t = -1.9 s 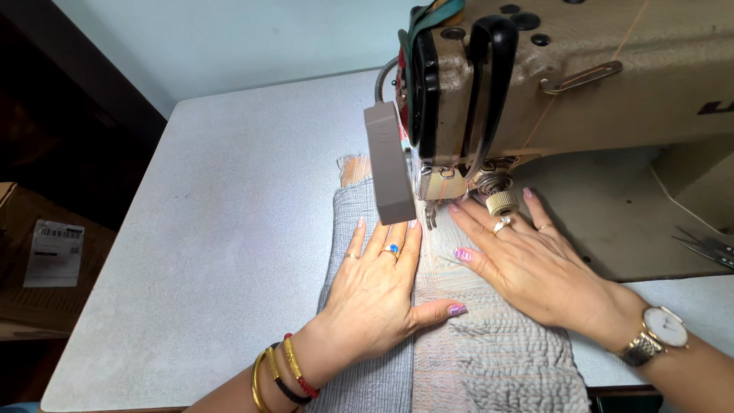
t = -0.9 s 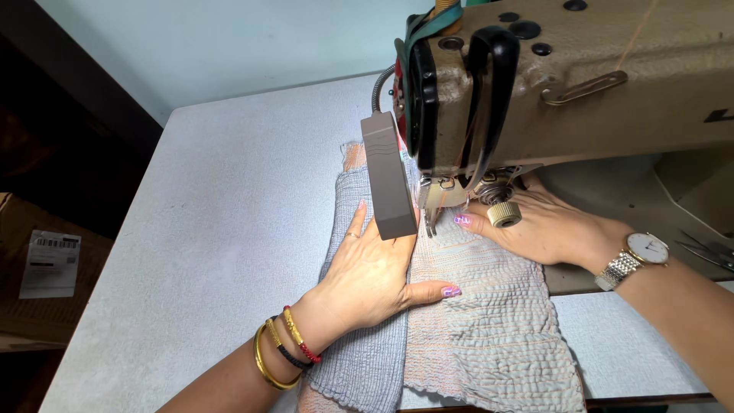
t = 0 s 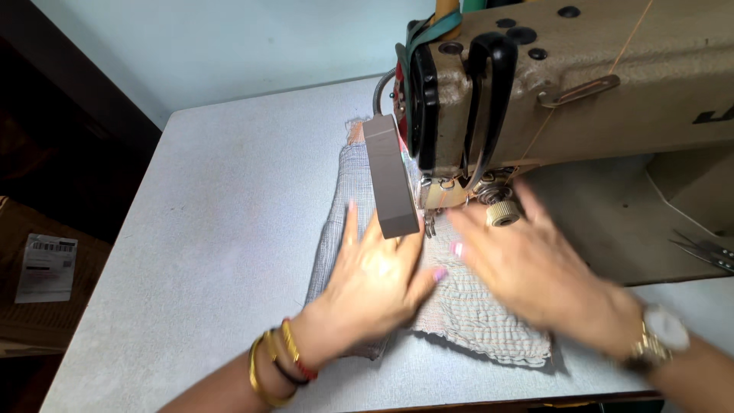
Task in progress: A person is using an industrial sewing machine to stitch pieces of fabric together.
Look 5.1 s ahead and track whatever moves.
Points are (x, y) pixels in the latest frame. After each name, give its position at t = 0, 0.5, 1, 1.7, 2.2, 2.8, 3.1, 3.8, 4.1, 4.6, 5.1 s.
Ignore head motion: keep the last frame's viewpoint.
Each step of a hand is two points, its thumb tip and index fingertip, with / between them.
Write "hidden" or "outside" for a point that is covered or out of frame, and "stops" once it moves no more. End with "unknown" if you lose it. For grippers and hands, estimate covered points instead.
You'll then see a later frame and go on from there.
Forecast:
blue, peach and grey crinkled fabric piece: (429, 227) (423, 223) (422, 199) (421, 182) (417, 167) (413, 155) (387, 171) (383, 339) (419, 340) (454, 340) (462, 325)
left hand: (440, 269)/(429, 210) (437, 306)/(420, 230) (433, 280)/(428, 213) (427, 250)/(436, 198) (423, 229)/(420, 190) (395, 183)/(392, 153) (371, 195)/(372, 169) (411, 314)/(388, 330) (415, 310)/(425, 262) (443, 321)/(426, 256) (447, 304)/(416, 236)
right hand: (465, 247)/(459, 226) (453, 290)/(448, 233) (453, 260)/(448, 214) (451, 226)/(453, 216) (439, 198)/(465, 218) (451, 181)/(465, 194) (468, 188)/(479, 198) (423, 323)/(432, 275) (474, 319)/(451, 272) (501, 308)/(460, 266) (507, 279)/(466, 240)

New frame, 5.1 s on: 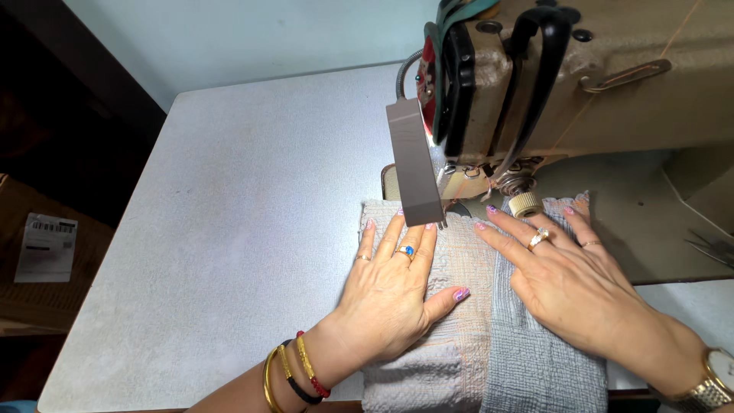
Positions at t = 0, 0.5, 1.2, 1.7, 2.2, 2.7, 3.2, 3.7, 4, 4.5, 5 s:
blue, peach and grey crinkled fabric piece: (476, 315) (477, 290) (471, 268) (470, 264) (466, 249) (461, 224) (457, 208) (453, 185) (452, 171) (448, 158) (447, 162)
left hand: (463, 294)/(432, 224) (458, 262)/(431, 204) (467, 251)/(477, 184) (462, 294)/(434, 236) (470, 282)/(437, 198) (456, 252)/(448, 186) (447, 272)/(441, 166) (433, 247)/(433, 144) (425, 220)/(432, 135) (409, 220)/(431, 152) (411, 225)/(428, 198)
right hand: (523, 271)/(482, 230) (517, 240)/(473, 200) (505, 196)/(508, 202) (484, 277)/(471, 226) (479, 251)/(463, 205) (474, 222)/(462, 191) (466, 196)/(456, 183) (478, 192)/(459, 173) (498, 186)/(479, 169) (498, 201)/(480, 181) (474, 228)/(521, 215)

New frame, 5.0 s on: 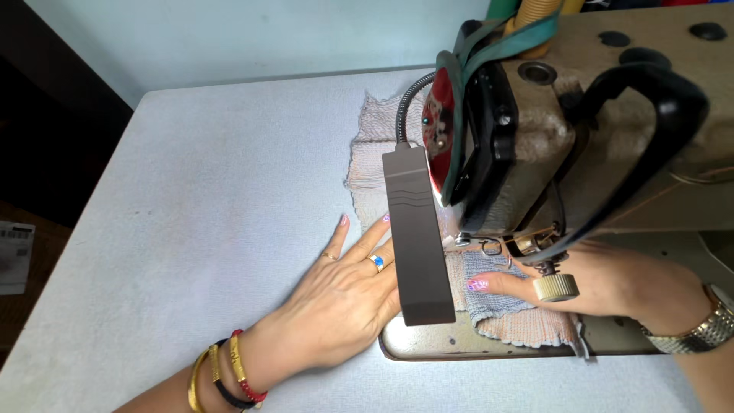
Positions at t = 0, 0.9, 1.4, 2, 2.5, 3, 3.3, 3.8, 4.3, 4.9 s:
blue, peach and grey crinkled fabric piece: (453, 206) (441, 182) (388, 188) (373, 390) (429, 412) (441, 400) (446, 379) (447, 382) (443, 373) (449, 341)
left hand: (409, 288)/(429, 250) (399, 233)/(410, 201) (429, 215)/(403, 196) (404, 397)/(399, 356) outside/(461, 336) (476, 398)/(464, 320) (475, 374)/(461, 297) outside/(458, 346) outside/(469, 340) (475, 378)/(468, 298)
right hand: (480, 282)/(537, 274) (538, 225)/(544, 214) (519, 234)/(529, 226) (486, 321)/(495, 273) (503, 346)/(478, 319) (508, 332)/(479, 299) (507, 307)/(472, 274) (481, 375)/(467, 321) (482, 359)/(463, 294) (483, 298)/(462, 244)

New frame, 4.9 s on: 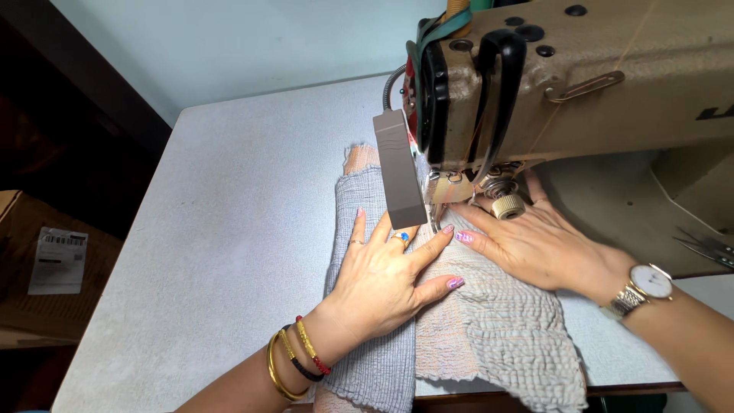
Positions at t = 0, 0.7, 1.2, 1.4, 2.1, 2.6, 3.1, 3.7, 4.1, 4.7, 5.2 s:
blue, peach and grey crinkled fabric piece: (439, 270) (435, 252) (429, 229) (429, 223) (426, 204) (424, 184) (419, 171) (416, 155) (399, 154) (384, 312) (444, 326)
left hand: (457, 286)/(451, 231) (443, 331)/(453, 279) (430, 298)/(447, 256) (426, 297)/(444, 264) (420, 279)/(442, 262) (418, 254)/(435, 238) (414, 239)/(411, 228) (409, 213)/(405, 205) (382, 180)/(385, 155) (414, 327)/(371, 326) (433, 321)/(430, 261)
right hand: (467, 237)/(449, 199) (471, 284)/(456, 232) (461, 252)/(450, 205) (463, 243)/(453, 202) (461, 211)/(459, 210) (466, 193)/(463, 183) (501, 203)/(503, 198) (505, 205)/(512, 205) (488, 173)/(501, 178) (450, 286)/(452, 268) (505, 308)/(474, 265)

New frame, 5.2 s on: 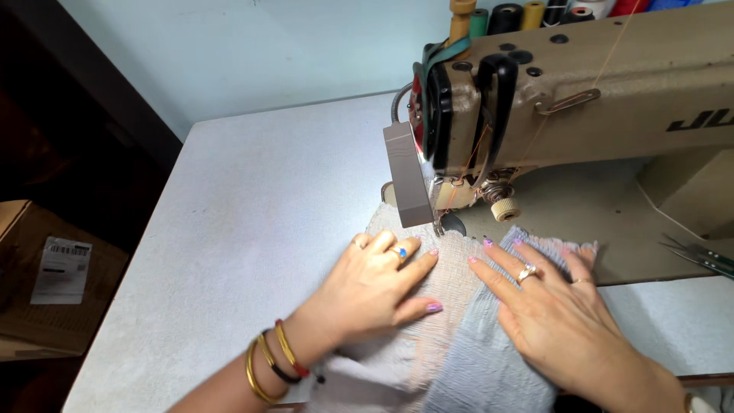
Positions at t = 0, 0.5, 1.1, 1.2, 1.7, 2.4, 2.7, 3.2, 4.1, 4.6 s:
blue, peach and grey crinkled fabric piece: (450, 321) (474, 321) (477, 296) (477, 291) (471, 276) (470, 270) (467, 261) (462, 243) (465, 234) (460, 220)
left hand: (441, 314)/(436, 260) (471, 315)/(442, 260) (465, 282)/(424, 210) (464, 277)/(426, 206) (457, 245)/(444, 191) (465, 299)/(434, 253) (470, 292)/(430, 241) (463, 270)/(430, 207) (467, 296)/(435, 253) (456, 277)/(425, 219)
right hand: (507, 304)/(477, 265) (483, 303)/(482, 253) (480, 267)/(475, 220) (480, 263)/(474, 216) (476, 238)/(480, 216) (481, 273)/(469, 227) (481, 263)/(467, 220) (473, 237)/(459, 203) (478, 262)/(458, 224) (471, 240)/(453, 210)

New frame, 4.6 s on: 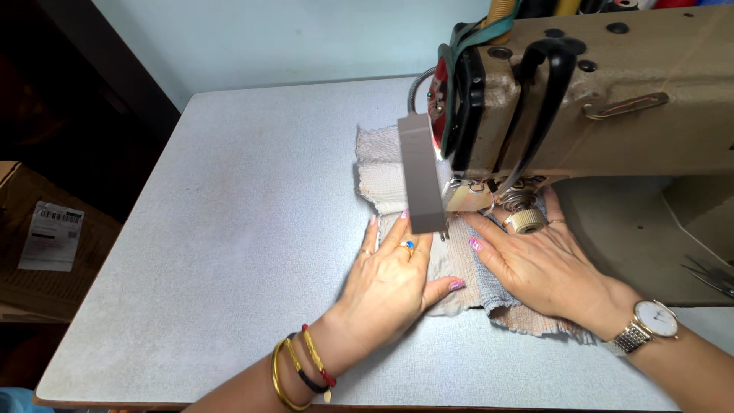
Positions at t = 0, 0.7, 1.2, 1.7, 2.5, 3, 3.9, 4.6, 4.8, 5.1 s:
blue, peach and grey crinkled fabric piece: (468, 223) (463, 193) (461, 176) (456, 167) (351, 302) (395, 330) (438, 313) (439, 304) (442, 295) (443, 286)
left hand: (458, 284)/(431, 219) (453, 250)/(431, 193) (446, 249)/(435, 182) (429, 143)/(430, 124) (363, 297)/(301, 263) (425, 362)/(436, 274) (469, 337)/(456, 252) (462, 328)/(459, 266) (459, 309)/(459, 253) (472, 332)/(453, 267)
right hand: (478, 245)/(460, 211) (465, 214)/(463, 205) (465, 216)/(479, 210) (468, 220)/(498, 215) (497, 218)/(513, 226) (484, 290)/(460, 258) (506, 253)/(473, 231) (484, 281)/(467, 247) (484, 269)/(466, 229) (484, 268)/(469, 226)

